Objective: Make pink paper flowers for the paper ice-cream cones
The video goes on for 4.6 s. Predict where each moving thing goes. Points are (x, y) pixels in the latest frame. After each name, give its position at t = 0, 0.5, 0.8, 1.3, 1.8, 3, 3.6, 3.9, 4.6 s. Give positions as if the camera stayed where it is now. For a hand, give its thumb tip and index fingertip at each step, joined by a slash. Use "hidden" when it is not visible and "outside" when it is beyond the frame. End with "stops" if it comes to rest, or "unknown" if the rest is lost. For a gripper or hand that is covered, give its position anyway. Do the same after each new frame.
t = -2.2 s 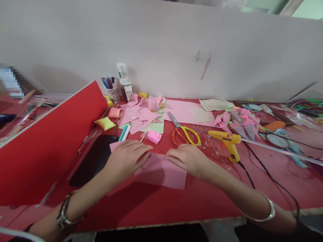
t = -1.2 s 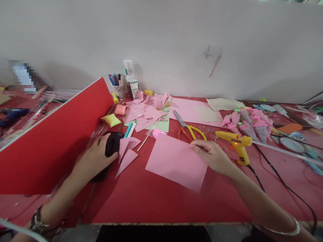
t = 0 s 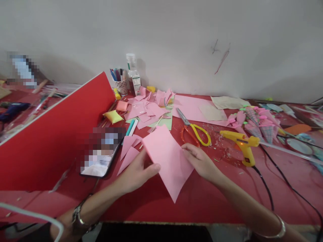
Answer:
pink paper sheet: (169, 160) (165, 162) (171, 161) (170, 168) (171, 168) (173, 167) (173, 168) (174, 169) (176, 170)
left hand: (162, 161)/(162, 149) (169, 163)/(173, 156) (179, 174)/(167, 165) (179, 176)/(168, 165) (170, 175)/(170, 168) (163, 153)/(167, 144) (165, 151)/(168, 142) (165, 153)/(167, 143) (170, 155)/(167, 144)
right hand: (182, 150)/(181, 155) (166, 171)/(167, 157) (162, 191)/(164, 163) (161, 191)/(166, 173) (165, 179)/(170, 175) (198, 163)/(198, 155) (199, 168)/(193, 170) (199, 171)/(197, 169) (200, 183)/(195, 186)

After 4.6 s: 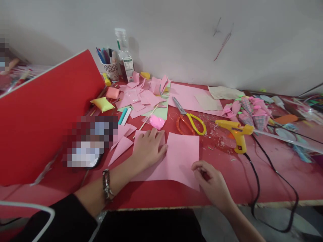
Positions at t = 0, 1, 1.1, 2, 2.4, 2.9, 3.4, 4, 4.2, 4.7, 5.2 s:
pink paper sheet: (171, 159) (187, 168) (188, 169) (197, 172) (191, 171) (194, 180) (186, 172) (185, 169) (184, 170) (184, 171) (185, 168)
pink paper half sheet: hidden (153, 156) (152, 157) (149, 163) (144, 158) (141, 156) stops
left hand: (165, 144)/(162, 133) (169, 166)/(162, 145) (169, 168)/(162, 146) (163, 190)/(162, 157) (157, 182)/(158, 153) (179, 181)/(180, 156) (182, 178)/(179, 152) (183, 182)/(179, 151) (183, 185)/(178, 151) (184, 193)/(181, 150) (184, 198)/(183, 166)
right hand: (195, 171)/(190, 173) (204, 187)/(198, 188) (205, 188)/(199, 189) (220, 188)/(205, 180) (210, 184)/(199, 184) (209, 185)/(202, 186) (189, 166)/(194, 171) (187, 160)/(194, 167) stops

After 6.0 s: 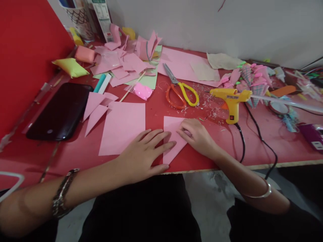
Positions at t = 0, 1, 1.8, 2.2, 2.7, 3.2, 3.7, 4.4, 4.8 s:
pink paper sheet: (174, 136) (177, 135) (177, 138) (177, 139) (177, 138) (179, 149) (169, 152) (170, 151) (168, 144)
right hand: (176, 129)/(184, 136) (182, 177)/(173, 161) (203, 144)/(196, 134) (192, 153)/(186, 137) (183, 176)/(178, 150) (178, 171)/(172, 167) (188, 165)/(177, 162) (179, 165)/(171, 159) (174, 156)/(174, 158)

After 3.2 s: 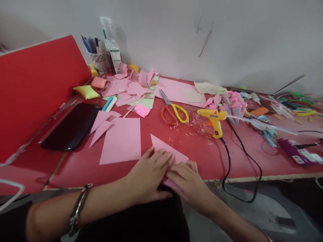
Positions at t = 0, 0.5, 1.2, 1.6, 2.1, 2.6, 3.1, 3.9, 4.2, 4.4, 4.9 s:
pink paper sheet: (171, 159) (162, 161) (162, 161) (161, 154) (162, 152) (162, 150) (160, 153) (163, 153) (162, 154) (163, 154) (162, 159)
left hand: (173, 195)/(173, 160) (157, 163)/(163, 166) (147, 168)/(153, 168) (150, 165)/(146, 168) (149, 159)/(138, 169) (148, 170)/(161, 164) (125, 178)/(143, 170) (127, 177)/(143, 171) (127, 177)/(142, 173) (128, 175)/(142, 172) (137, 166)/(148, 166)
right hand: (169, 178)/(165, 176) (176, 171)/(168, 170) (169, 172)/(163, 168) (166, 165)/(166, 167) (165, 158)/(172, 163) (164, 156)/(175, 162) (165, 156)/(174, 163) (169, 177)/(164, 165) (180, 175)/(174, 165) (185, 166)/(180, 163) (171, 161)/(162, 156)

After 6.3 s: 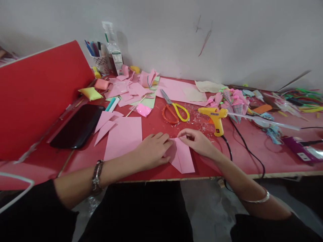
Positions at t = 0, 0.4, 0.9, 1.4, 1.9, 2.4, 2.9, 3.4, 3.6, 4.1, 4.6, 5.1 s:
pink paper sheet: (179, 154) (180, 154) (178, 156) (177, 156) (174, 154) (173, 155) (171, 152) (172, 150) (174, 149) (134, 132) (125, 102) (144, 104)
small pink paper strip: hidden hidden hidden hidden (187, 155) (187, 154) (196, 158) (201, 141) (182, 113) (130, 75) (134, 70) (134, 70)
left hand: (170, 156)/(171, 143) (173, 155)/(172, 141) (175, 156)/(172, 144) (175, 156)/(174, 141) (175, 156)/(174, 142) (174, 155)/(173, 143) (175, 156)/(174, 141) (179, 160)/(176, 134) (176, 153)/(171, 131) (125, 134)/(135, 126) (121, 108)/(107, 117) (152, 112)/(146, 119)
right hand: (181, 137)/(179, 139) (181, 141)/(179, 138) (182, 143)/(180, 143) (182, 149)/(181, 142) (187, 153)/(184, 149) (186, 161)/(181, 156) (194, 165)/(189, 161) (199, 151)/(192, 141) (184, 123)/(183, 107) (136, 84)/(136, 73) (132, 93)/(131, 98) (155, 105)/(155, 115)

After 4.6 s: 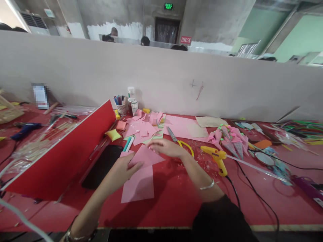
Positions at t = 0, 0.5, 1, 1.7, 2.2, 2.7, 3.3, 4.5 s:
pink paper sheet: (145, 157) (156, 152) (139, 147) (145, 121) (139, 117) (139, 117) (141, 117) (145, 119)
scissors with yellow and orange handles: (179, 143) (179, 143) (176, 145) (168, 157) (169, 154) (168, 156) (168, 156) hidden
left hand: (143, 163)/(133, 169) (163, 159)/(159, 166) (150, 150)/(148, 153) (157, 129)/(152, 130) (155, 122)/(153, 134) (156, 126)/(153, 135) (156, 127)/(154, 135) (160, 129)/(155, 140)
right hand: (150, 147)/(148, 150) (164, 152)/(165, 160) (177, 154)/(177, 148) (163, 158)/(168, 156) (167, 163)/(164, 162) (168, 165)/(165, 167) (166, 166)/(168, 168) unknown

